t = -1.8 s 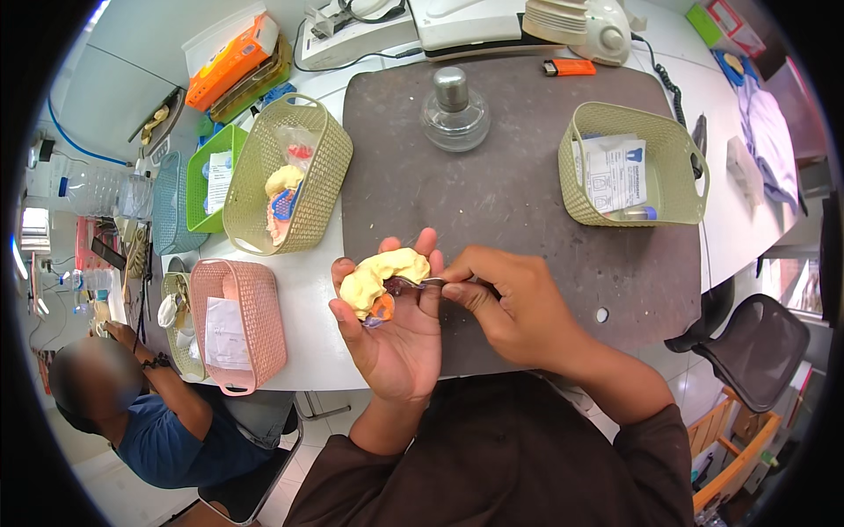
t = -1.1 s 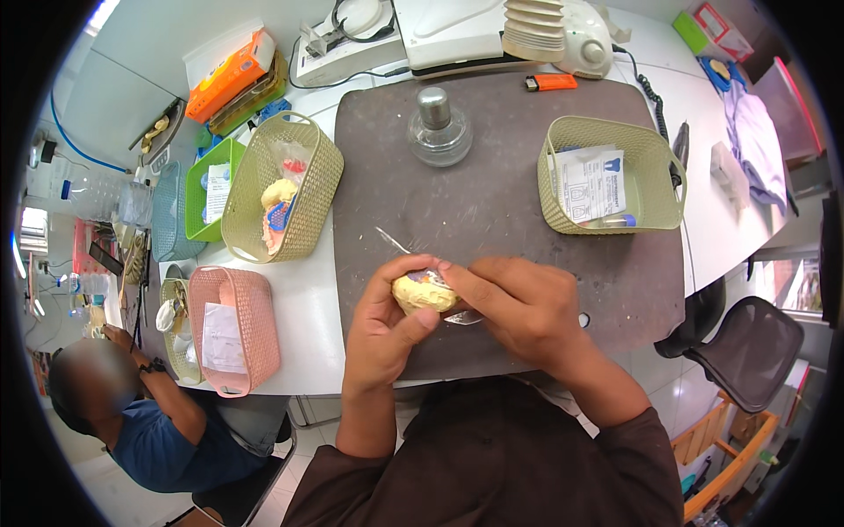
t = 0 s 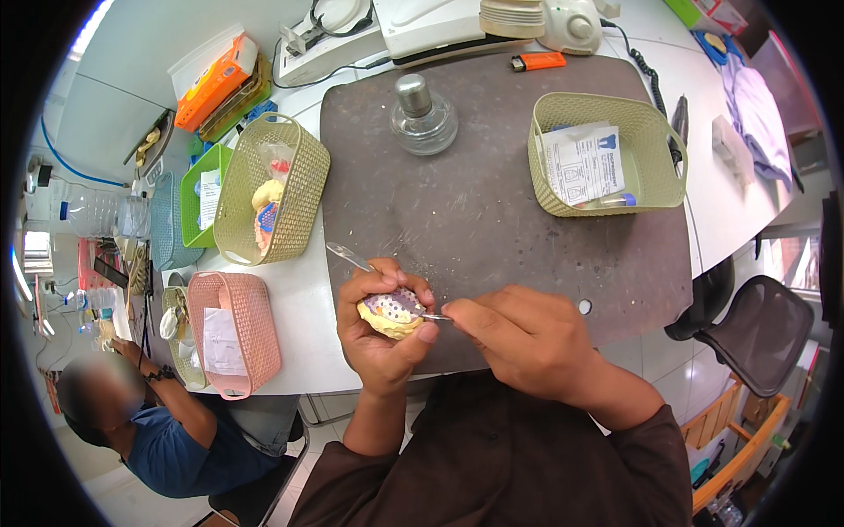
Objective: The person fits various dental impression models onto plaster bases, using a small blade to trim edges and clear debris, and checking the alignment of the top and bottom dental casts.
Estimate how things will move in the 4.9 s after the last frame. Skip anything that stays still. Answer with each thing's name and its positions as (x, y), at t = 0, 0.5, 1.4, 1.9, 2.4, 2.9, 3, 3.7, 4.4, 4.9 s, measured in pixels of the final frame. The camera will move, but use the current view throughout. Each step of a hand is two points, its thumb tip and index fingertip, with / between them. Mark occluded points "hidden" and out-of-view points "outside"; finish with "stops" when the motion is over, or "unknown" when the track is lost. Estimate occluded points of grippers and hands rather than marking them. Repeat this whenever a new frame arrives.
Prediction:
yellow plaster dental cast in metal impression tray: (392, 312) (395, 307) (395, 304) (420, 309) (423, 305) (426, 310) (427, 311) (426, 299) (417, 296) (418, 297)
left hand: (437, 330)/(389, 282) (439, 321)/(396, 276) (441, 317)/(396, 269) (465, 307)/(427, 281) (457, 302)/(431, 280) (455, 308)/(436, 283) (456, 309)/(438, 284) (455, 299)/(436, 274) (445, 296)/(427, 271) (447, 298)/(427, 271)
right hand: (476, 327)/(456, 308) (459, 321)/(443, 300) (449, 309)/(442, 300) (478, 325)/(467, 314) (477, 322)/(469, 313) (460, 315)/(468, 307) (461, 314)/(469, 307) (471, 310)/(479, 304) (453, 306)/(455, 296) (445, 297)/(452, 289)

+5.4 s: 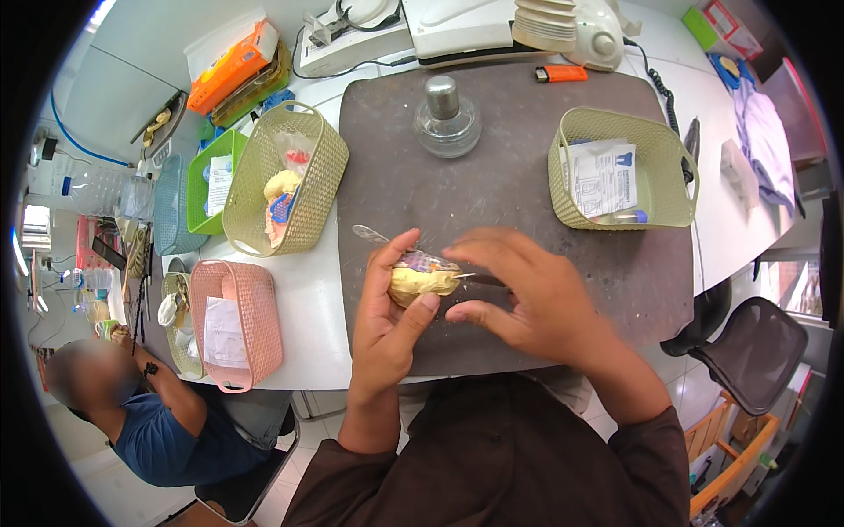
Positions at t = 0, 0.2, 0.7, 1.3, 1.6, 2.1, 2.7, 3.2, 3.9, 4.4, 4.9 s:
yellow plaster dental cast in metal impression tray: (423, 278) (432, 276) (392, 269) (438, 299) (439, 304) (419, 287) (407, 274) (406, 283) (409, 284) (379, 275) (382, 285)
small knife with dark handle: (483, 278) (492, 272) (461, 239) (477, 300) (476, 304) (463, 271) (453, 294) (448, 295) (453, 296) (444, 306) (459, 318)
left hand: (441, 299)/(410, 244) (394, 299)/(379, 239) (351, 256)/(395, 234) (416, 281)/(440, 249) (396, 276)/(437, 254) (373, 268)/(407, 243) (398, 284)/(377, 249) (428, 298)/(382, 256) (434, 299)/(391, 255) (331, 281)/(384, 244) (328, 293)/(382, 224)
right hand: (463, 295)/(460, 258) (455, 289)/(453, 241) (449, 286)/(450, 232) (436, 351)/(422, 262) (437, 351)/(417, 268) (443, 317)/(427, 243) (489, 318)/(462, 289) (470, 315)/(459, 293) (459, 307)/(472, 300) (464, 320)/(461, 310) (455, 336)/(449, 316)

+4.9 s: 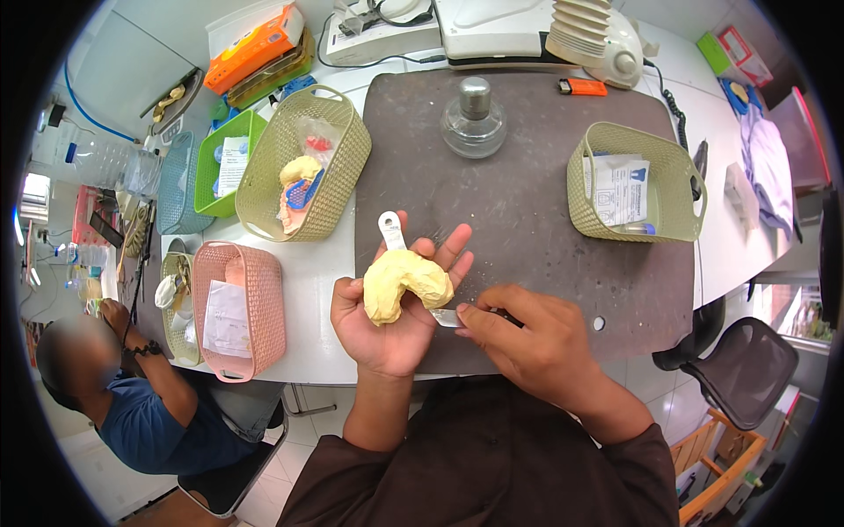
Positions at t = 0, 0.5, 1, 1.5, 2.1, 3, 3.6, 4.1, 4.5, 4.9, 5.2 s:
yellow plaster dental cast in metal impression tray: (402, 278) (404, 258) (418, 254) (413, 254) (416, 254) (412, 253) (439, 256) (428, 274) (414, 265) (405, 264) (400, 264)
small knife with dark handle: (477, 316) (496, 298) (495, 290) (479, 279) (490, 278) (470, 272) (495, 269) (492, 283) (455, 292) (474, 294) (465, 294)
left hand: (347, 282)/(406, 216) (354, 259)/(402, 222) (355, 259)/(403, 219) (351, 264)/(398, 217) (354, 265)/(399, 216) (350, 260)/(398, 215) (429, 295)/(332, 222) (373, 251)/(433, 215) (365, 259)/(379, 224) (376, 259)/(378, 228) (381, 263)/(374, 231)
right hand: (471, 333)/(468, 313) (495, 313)/(481, 297) (496, 299)/(484, 283) (476, 290)/(484, 281) (477, 284)/(486, 281) (475, 284)/(484, 283) (446, 302)/(450, 227) (472, 300)/(456, 235) (482, 315)/(456, 279) (478, 316)/(450, 287) (471, 313)/(445, 284)

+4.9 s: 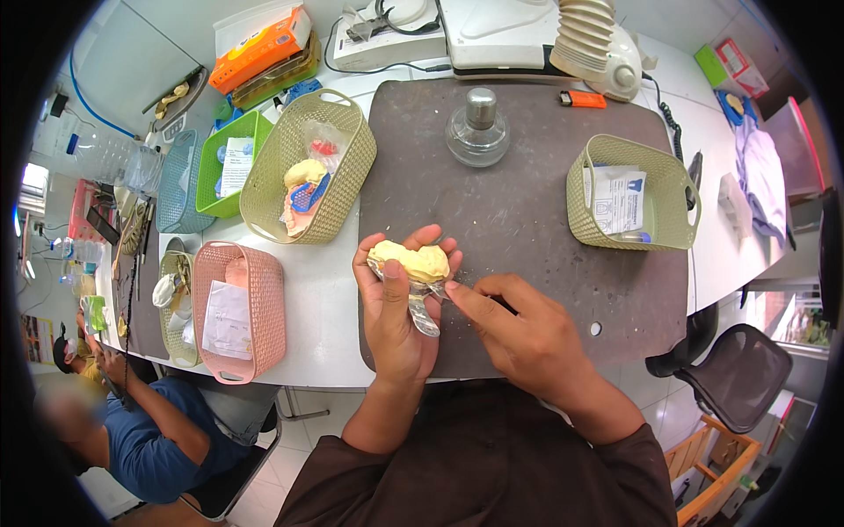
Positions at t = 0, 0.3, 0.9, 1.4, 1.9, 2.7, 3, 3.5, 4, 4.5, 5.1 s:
yellow plaster dental cast in metal impression tray: (410, 267) (405, 268) (407, 270) (405, 268) (437, 278) (437, 280) (442, 282) (426, 270) (427, 273) stops
small knife with dark handle: (477, 298) (468, 299) (447, 291) (448, 291) (476, 290) (469, 283) (478, 286) (472, 292) (465, 289) (490, 292) (469, 294)
left hand: (382, 262)/(383, 232) (388, 266)/(379, 234) (397, 270)/(380, 236) (399, 270)/(374, 236) (466, 300)/(422, 257) (463, 294)/(429, 266) (469, 296)/(438, 268) (430, 281)/(392, 246) (441, 288)/(400, 256) stops
right hand: (480, 320)/(455, 291) (473, 317)/(449, 288) (456, 308)/(450, 289) (464, 307)/(462, 293) (484, 307)/(482, 293) (470, 301)/(474, 293) (473, 300)/(479, 298) (489, 317)/(474, 291) (480, 311)/(469, 294) (470, 300)/(471, 295) (473, 316)/(471, 299)

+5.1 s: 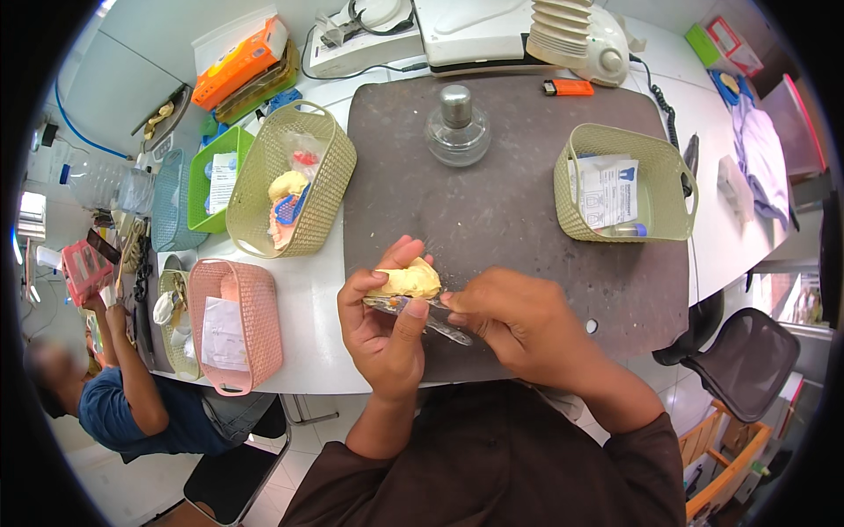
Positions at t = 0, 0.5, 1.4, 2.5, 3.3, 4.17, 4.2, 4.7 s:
yellow plaster dental cast in metal impression tray: (406, 286) (413, 286) (408, 288) (425, 303) (456, 301) (457, 302) (457, 302) (457, 315)
small knife with dark handle: (444, 304) (455, 305) (444, 316) (563, 283) (563, 283) (563, 283) (563, 283) (543, 277)
left hand: (419, 300)/(375, 266) (425, 305)/(389, 273) (403, 307)/(369, 272) (344, 269)/(430, 231) (419, 273)/(445, 280) (416, 275)/(442, 276) (416, 275)/(442, 277) (370, 268)/(437, 225)
right hand: (458, 321)/(455, 305) (477, 322)/(475, 312) (467, 328)/(457, 315) (464, 337)/(444, 273) (452, 323)/(445, 262) (451, 322)/(442, 263) (451, 322)/(442, 263) (465, 336)/(429, 288)

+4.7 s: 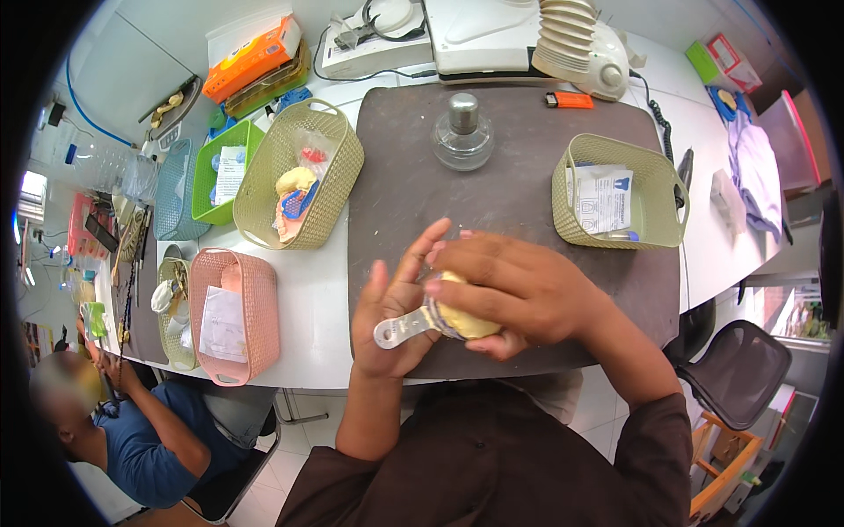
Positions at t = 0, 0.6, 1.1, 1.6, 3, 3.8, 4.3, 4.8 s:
yellow plaster dental cast in metal impression tray: (456, 311) (403, 268) (414, 280) (420, 284) (428, 288) (433, 288) (430, 286) (422, 283)
small knife with dark handle: (538, 278) (515, 272) (457, 310) (450, 305) (446, 302) (442, 292) (441, 288) (435, 285)
left hand: (374, 264)/(438, 226) (368, 274)/(376, 227) (447, 297)/(389, 257) (457, 298)/(407, 268) (462, 297)/(421, 264) (458, 298)/(428, 257) (457, 294)/(425, 252) (450, 290)/(409, 244)
right hand: (463, 332)/(431, 283) (512, 288)/(510, 269) (473, 321)/(467, 300) (473, 321)/(463, 298) (476, 320)/(466, 300) (461, 304)/(458, 292) (454, 298)/(460, 296) (448, 297)/(457, 297)

